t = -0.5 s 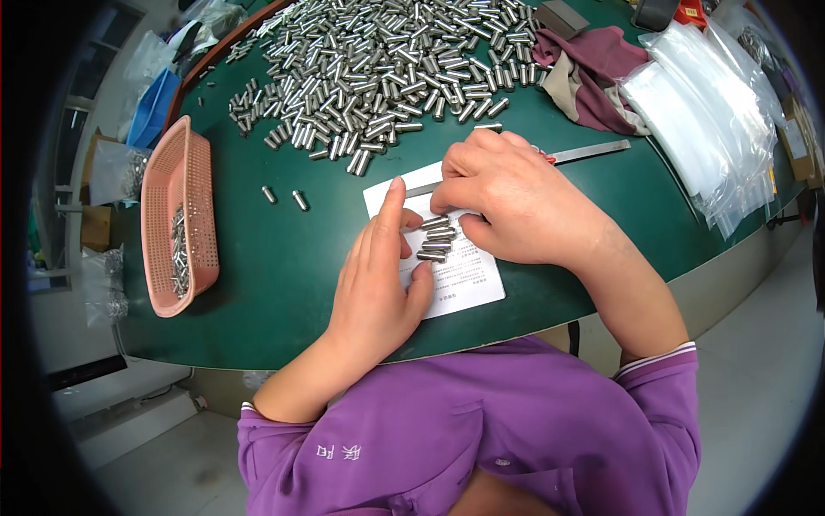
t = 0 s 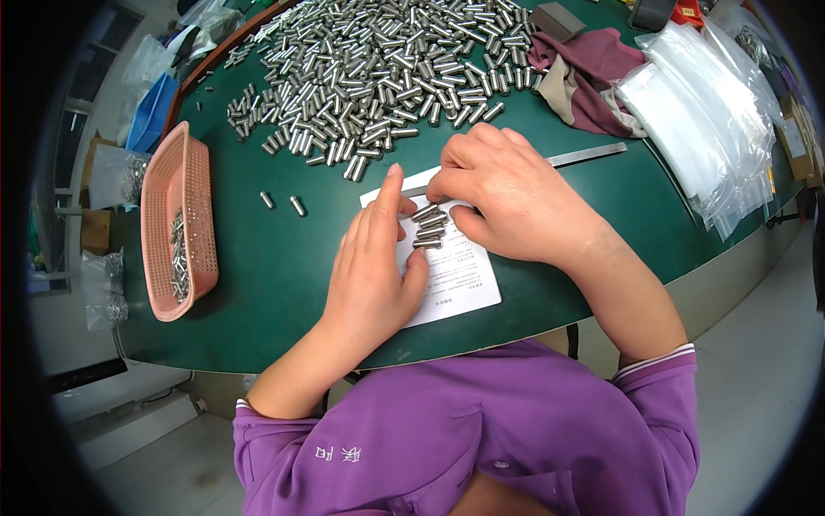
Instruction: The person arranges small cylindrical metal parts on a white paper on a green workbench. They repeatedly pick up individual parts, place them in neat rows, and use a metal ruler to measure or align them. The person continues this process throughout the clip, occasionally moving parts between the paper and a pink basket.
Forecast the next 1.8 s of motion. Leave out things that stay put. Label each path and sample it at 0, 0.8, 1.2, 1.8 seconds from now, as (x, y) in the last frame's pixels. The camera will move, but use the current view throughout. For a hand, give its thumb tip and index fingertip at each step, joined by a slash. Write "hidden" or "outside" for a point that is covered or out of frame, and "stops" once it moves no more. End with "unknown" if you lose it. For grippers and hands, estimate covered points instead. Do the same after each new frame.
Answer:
bunch of small metal cylinders: (429, 226) (431, 260) (423, 249) (422, 251)
left hand: (408, 254)/(393, 167) (438, 292)/(393, 208) (415, 271)/(395, 192) (412, 269)/(394, 201)
right hand: (466, 206)/(445, 195) (462, 251)/(440, 237) (454, 260)/(435, 231) (446, 261)/(433, 235)

